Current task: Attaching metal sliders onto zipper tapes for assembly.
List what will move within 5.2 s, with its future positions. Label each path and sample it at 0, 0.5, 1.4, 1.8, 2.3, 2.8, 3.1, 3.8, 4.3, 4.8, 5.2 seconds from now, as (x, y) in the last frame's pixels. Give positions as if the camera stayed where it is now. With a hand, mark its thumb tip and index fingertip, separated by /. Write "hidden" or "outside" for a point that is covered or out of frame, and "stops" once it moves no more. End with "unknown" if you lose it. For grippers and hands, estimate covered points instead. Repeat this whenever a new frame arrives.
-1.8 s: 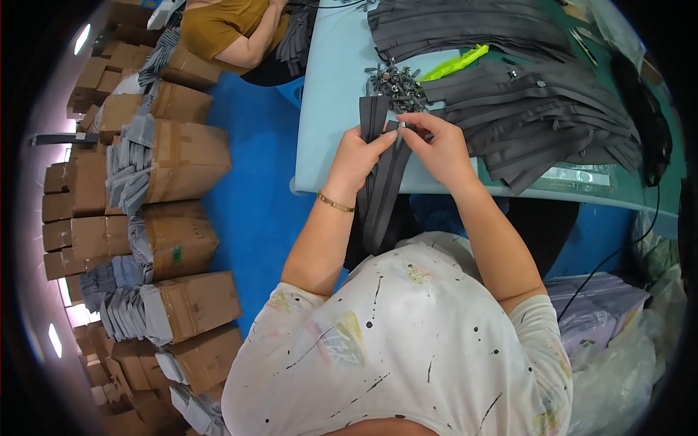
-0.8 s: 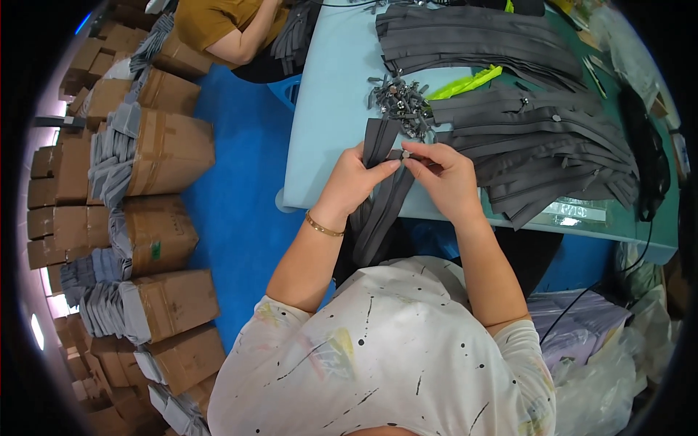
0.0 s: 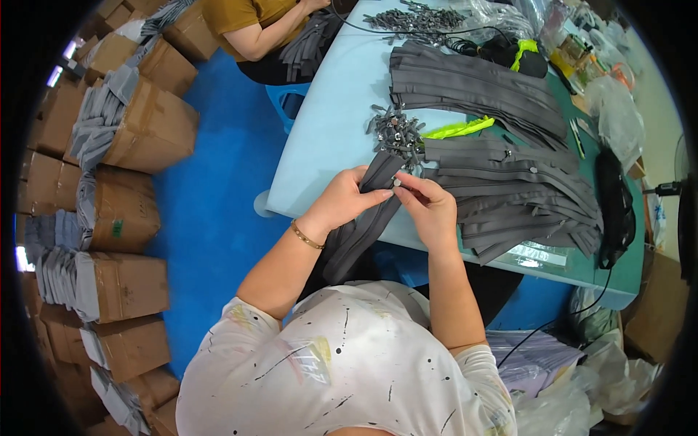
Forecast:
gray zipper tape: (365, 233) (367, 236) (362, 235) (359, 236) (357, 236) (353, 239) (355, 239) (352, 240) (382, 226) (515, 193) (523, 205)
gray zipper tape: (344, 229) (343, 234) (339, 233) (335, 234) (335, 235) (332, 237) (337, 235) (338, 234) (361, 230) (374, 213) (377, 239)
metal zipper slider: (397, 182) (400, 183) (397, 182) (395, 183) (396, 185) hidden hidden hidden hidden (504, 195) (516, 206)
left hand: (388, 193)/(391, 182) (389, 196)/(388, 192) (387, 191)/(387, 188) (389, 197)/(387, 194) (388, 199)/(389, 195) (386, 198)/(390, 195) (386, 200)/(390, 195) (384, 202)/(387, 195) (405, 209)/(405, 203) (441, 179)/(442, 161) (422, 226)/(425, 215)
right hand: (397, 193)/(399, 175) (400, 192)/(401, 177) (399, 193)/(399, 175) (398, 193)/(399, 178) (396, 192)/(398, 179) (395, 193)/(398, 183) (394, 193)/(396, 183) (390, 198)/(393, 186) (412, 205)/(413, 192) (614, 185)/(618, 185) (431, 196)/(435, 188)

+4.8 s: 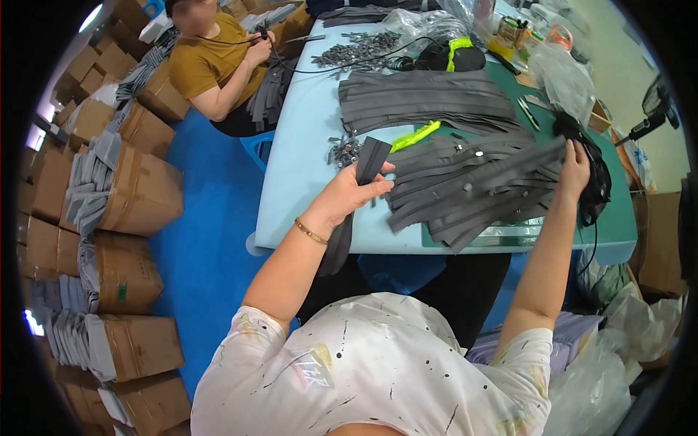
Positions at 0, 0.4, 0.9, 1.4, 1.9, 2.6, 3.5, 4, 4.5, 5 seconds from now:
gray zipper tape: (342, 231) (349, 252) (334, 271) (331, 255) (341, 255) (343, 249) (336, 255) (333, 251) (334, 248) (326, 252)
metal zipper slider: hidden hidden hidden (370, 184) (359, 185) (360, 185) (357, 193) (349, 195) (338, 189) (329, 190)
left hand: (391, 186)/(391, 171) (385, 232)/(388, 222) (317, 250)/(323, 245) (340, 203)/(347, 195) (357, 195)/(361, 192) (357, 197)/(363, 199) (351, 200)/(353, 199) (344, 199)/(343, 189) (337, 197)/(335, 183) (328, 194)/(327, 186)
right hand: (569, 139)/(573, 138) (386, 203)/(387, 196) (347, 242)/(343, 248) (372, 189)/(375, 180) (368, 188)/(365, 182) (368, 194)/(363, 183) (362, 200)/(356, 188) (353, 203)/(348, 189) (346, 207)/(349, 173) (340, 206)/(342, 193)

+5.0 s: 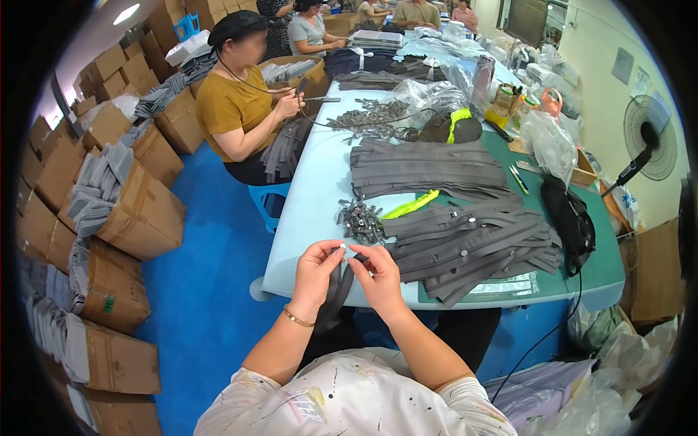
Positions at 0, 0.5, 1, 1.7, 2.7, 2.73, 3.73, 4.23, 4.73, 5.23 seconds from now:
gray zipper tape: (334, 302) (350, 304) (351, 310) (357, 305) (356, 304) (356, 304) (360, 301) (363, 301) (366, 297) (363, 305)
metal zipper slider: (342, 246) (352, 253) (355, 261) (355, 263) (362, 264) (362, 264) (366, 262) (368, 263) (368, 259) hidden
left hand: (341, 250)/(340, 242) (347, 256)/(346, 248) (349, 263)/(351, 256) (349, 265)/(353, 258) (354, 269)/(354, 264) (354, 269)/(354, 265) (359, 269)/(357, 263) (365, 274)/(367, 277) (365, 273)/(363, 279) (362, 280)/(361, 288)
right hand: (351, 262)/(354, 251) (360, 259)/(361, 258) (359, 267)/(360, 270) (361, 268)/(361, 268) (366, 272)/(362, 258) (367, 272)/(362, 258) (370, 269)/(365, 253) (371, 270)/(366, 255) (372, 267)/(368, 254) (365, 270)/(361, 264)

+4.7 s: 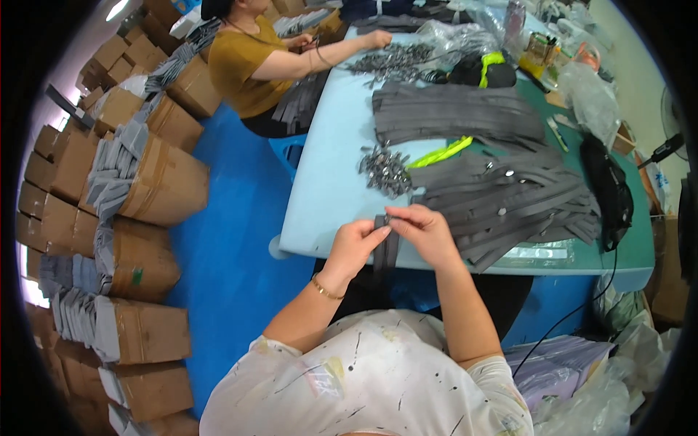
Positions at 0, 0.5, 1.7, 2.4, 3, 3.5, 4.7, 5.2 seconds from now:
gray zipper tape: (384, 262) (379, 268) (377, 264) (372, 269) (459, 209) (513, 209) stops
metal zipper slider: (388, 217) hidden hidden (381, 241) hidden hidden hidden hidden
left hand: (385, 232)/(384, 239) (382, 240)/(381, 248) (385, 244)/(381, 253) (380, 247)/(383, 232) (442, 234)/(442, 231) (494, 204)/(497, 179) (420, 252)/(423, 225) (422, 256)/(424, 226)
right hand: (393, 226)/(387, 212) (385, 229)/(381, 222) (387, 235)/(385, 228) (386, 240)/(383, 232) (559, 164)/(554, 164) (617, 298)/(607, 299) unknown

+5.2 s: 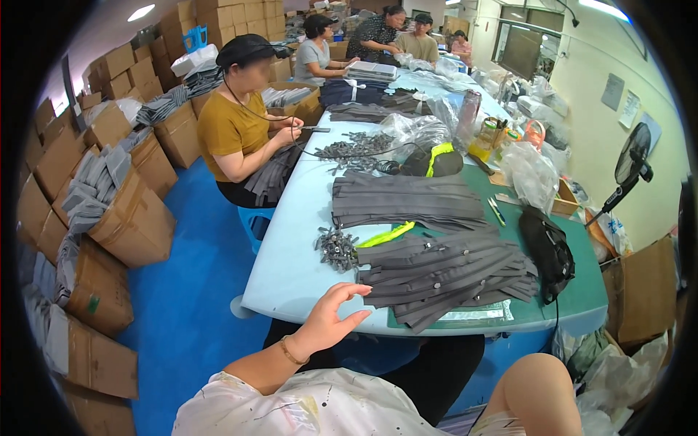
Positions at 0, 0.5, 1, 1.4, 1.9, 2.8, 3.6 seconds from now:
left hand: (367, 315)/(368, 290) (355, 305)/(353, 284) (333, 291)/(331, 277) stops

